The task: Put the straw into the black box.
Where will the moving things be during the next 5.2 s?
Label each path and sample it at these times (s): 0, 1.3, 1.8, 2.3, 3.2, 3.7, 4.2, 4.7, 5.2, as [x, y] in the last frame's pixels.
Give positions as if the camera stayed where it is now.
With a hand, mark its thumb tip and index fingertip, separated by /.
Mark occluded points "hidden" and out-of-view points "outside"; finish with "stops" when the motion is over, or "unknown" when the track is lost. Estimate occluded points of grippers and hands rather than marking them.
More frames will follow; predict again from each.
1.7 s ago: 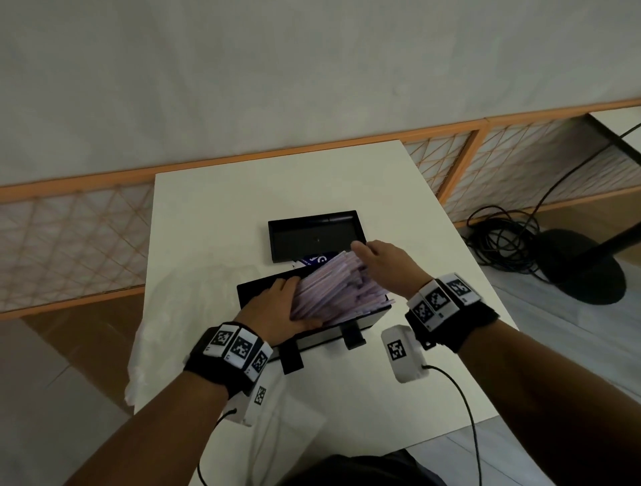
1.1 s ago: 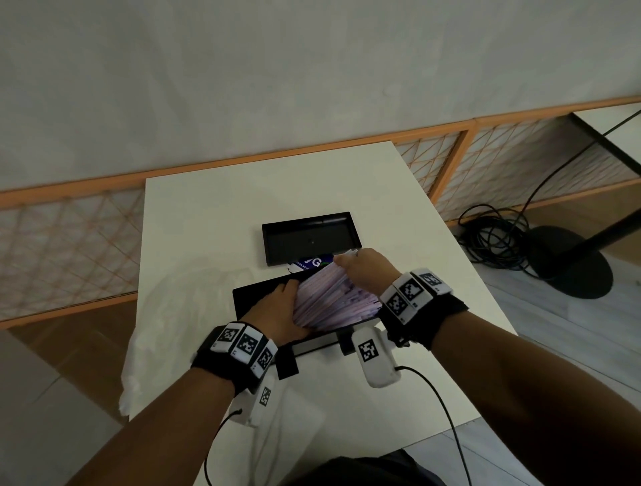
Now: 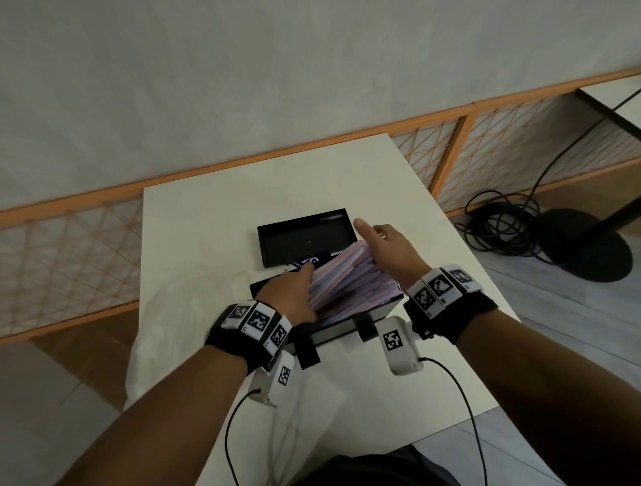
bundle of pink and purple wrapped straws: [350, 285] [347, 285] [331, 292] [328, 293] [323, 294] [306, 301] [309, 297] [315, 290] [324, 287]
left hand: [313, 316]/[313, 276] [310, 318]/[316, 276] [314, 321]/[312, 275] [308, 325]/[305, 285] [312, 318]/[312, 263] [269, 295]/[255, 263] [301, 331]/[283, 273] [288, 306]/[292, 273] [289, 313]/[294, 281]
right hand: [355, 216]/[369, 227] [350, 244]/[360, 204] [344, 299]/[325, 259] [358, 295]/[324, 263] [348, 282]/[321, 259] [348, 285]/[319, 258] [347, 281]/[324, 257] [346, 286]/[330, 256] [351, 296]/[327, 255]

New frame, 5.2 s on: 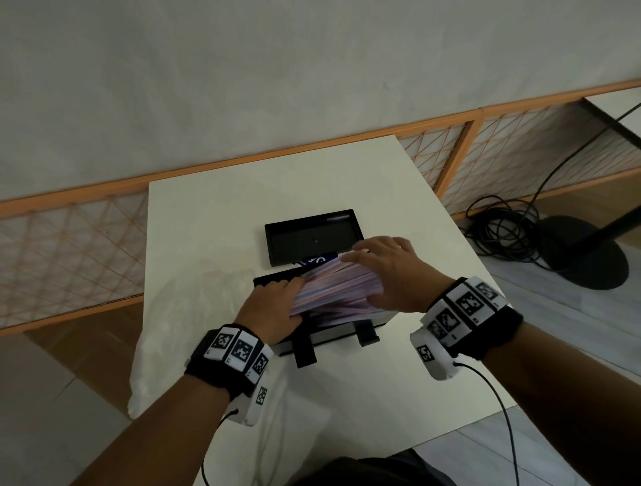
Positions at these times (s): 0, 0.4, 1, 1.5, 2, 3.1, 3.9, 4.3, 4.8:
bundle of pink and purple wrapped straws: [335, 288] [348, 286] [335, 292] [333, 293] [337, 292] [348, 288] [353, 289] stops
left hand: [300, 312]/[304, 280] [302, 312]/[304, 276] [313, 328]/[308, 271] [312, 326]/[308, 282] [315, 320]/[321, 266] [333, 324]/[320, 274] [329, 325]/[324, 269] [329, 326]/[323, 269] [329, 323]/[320, 272]
right hand: [364, 297]/[340, 255] [382, 293]/[377, 240] [354, 324]/[339, 275] [362, 294]/[341, 269] [357, 297]/[338, 262] [388, 252]/[390, 257] [373, 259]/[373, 269] [373, 261]/[370, 271] [400, 234]/[401, 242]

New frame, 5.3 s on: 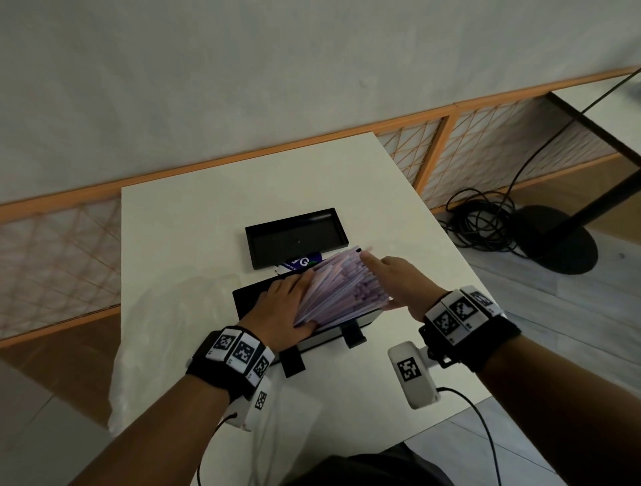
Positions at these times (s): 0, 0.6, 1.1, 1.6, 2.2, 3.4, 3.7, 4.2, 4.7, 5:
bundle of pink and purple wrapped straws: [340, 289] [334, 290] [333, 291] [330, 294] [337, 293] [322, 296] [326, 294] [333, 295] [316, 300] [311, 303]
left hand: [317, 322]/[311, 267] [316, 321]/[307, 269] [323, 330]/[309, 270] [317, 321]/[307, 274] [310, 310]/[307, 268] [326, 341]/[310, 278] [324, 332]/[313, 279] [325, 324]/[306, 280] [318, 328]/[298, 284] [295, 338]/[283, 296]
right hand: [362, 248]/[368, 278] [344, 269]/[347, 276] [356, 270]/[353, 277] [355, 263]/[349, 265] [390, 270]/[372, 247] [341, 280]/[335, 261] [346, 286]/[337, 273] [361, 271]/[341, 257] [347, 323]/[306, 282] [344, 313]/[307, 277]

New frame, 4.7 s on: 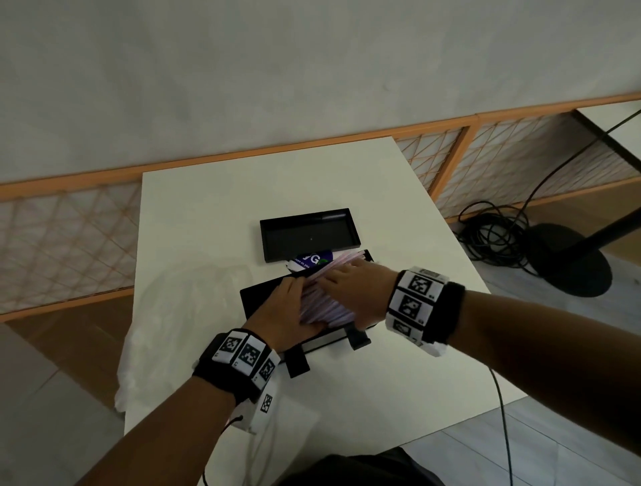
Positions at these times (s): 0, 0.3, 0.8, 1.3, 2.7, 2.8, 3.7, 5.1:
bundle of pink and purple wrapped straws: [327, 296] [321, 299] [321, 299] [322, 297] [309, 303] [309, 303] [304, 301] [318, 302]
left hand: [326, 323]/[309, 279] [303, 331]/[294, 289] [307, 329]/[295, 280] [303, 322]/[303, 273] [294, 337]/[296, 287] [292, 335]/[297, 284] [287, 321]/[294, 285] [283, 315]/[283, 289]
right hand: [356, 321]/[318, 278] [353, 311]/[319, 273] [350, 289]/[319, 273] [353, 299]/[327, 271] [329, 310]/[311, 280] [328, 307]/[310, 279] [318, 318]/[304, 277] [387, 269]/[378, 255]

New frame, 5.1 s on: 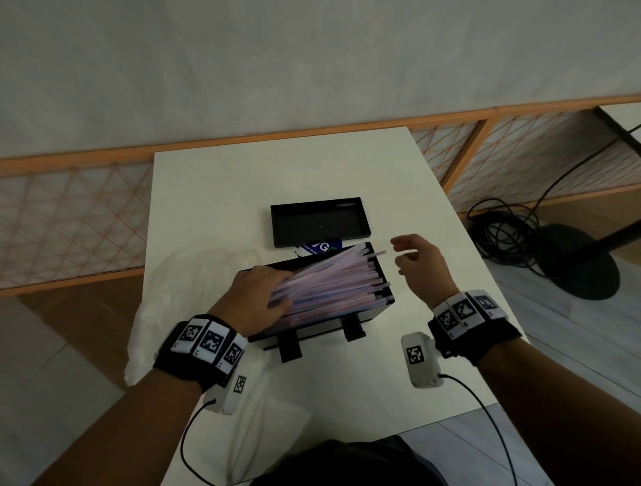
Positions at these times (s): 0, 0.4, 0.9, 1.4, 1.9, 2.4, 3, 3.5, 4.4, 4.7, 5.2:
bundle of pink and purple wrapped straws: [329, 288] [327, 288] [340, 279] [341, 278] [322, 283] [331, 286] [331, 285] [318, 286] [321, 283] [330, 281] [327, 283]
left hand: [293, 299]/[293, 273] [289, 290]/[299, 263] [304, 286]/[318, 267] [310, 280]/[317, 267] [301, 287]/[300, 261] [295, 290]/[294, 259] [301, 295]/[302, 265] [302, 315]/[296, 267] [293, 313]/[294, 266] [289, 307]/[292, 270] [291, 313]/[295, 267]
right hand: [398, 258]/[390, 244] [386, 278]/[379, 274] [398, 270]/[393, 263] [391, 281]/[382, 278] [331, 295]/[334, 251] [386, 254]/[377, 249] [371, 252]/[369, 242] [344, 304]/[333, 264] [343, 302]/[326, 255] [382, 286]/[378, 265] [384, 263]/[379, 258]

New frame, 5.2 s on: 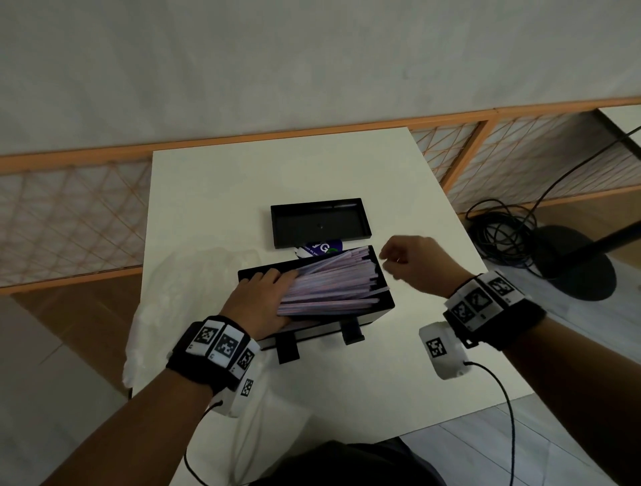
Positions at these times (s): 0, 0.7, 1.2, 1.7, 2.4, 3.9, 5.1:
bundle of pink and purple wrapped straws: [329, 286] [330, 285] [330, 285] [310, 293] [310, 294] [328, 297] [321, 286]
single pink wrapped straw: [346, 298] [353, 289] [374, 264] hidden hidden hidden hidden
left hand: [292, 315]/[297, 268] [297, 312]/[302, 268] [305, 322]/[298, 262] [287, 315]/[292, 272] [295, 322]/[291, 275] [317, 324]/[310, 275] [301, 311]/[301, 273]
right hand: [386, 265]/[381, 261] [394, 276]/[394, 277] [421, 255]/[420, 259] [339, 297]/[327, 266] [331, 307]/[328, 276] [349, 309]/[339, 269] [347, 301]/[330, 254]

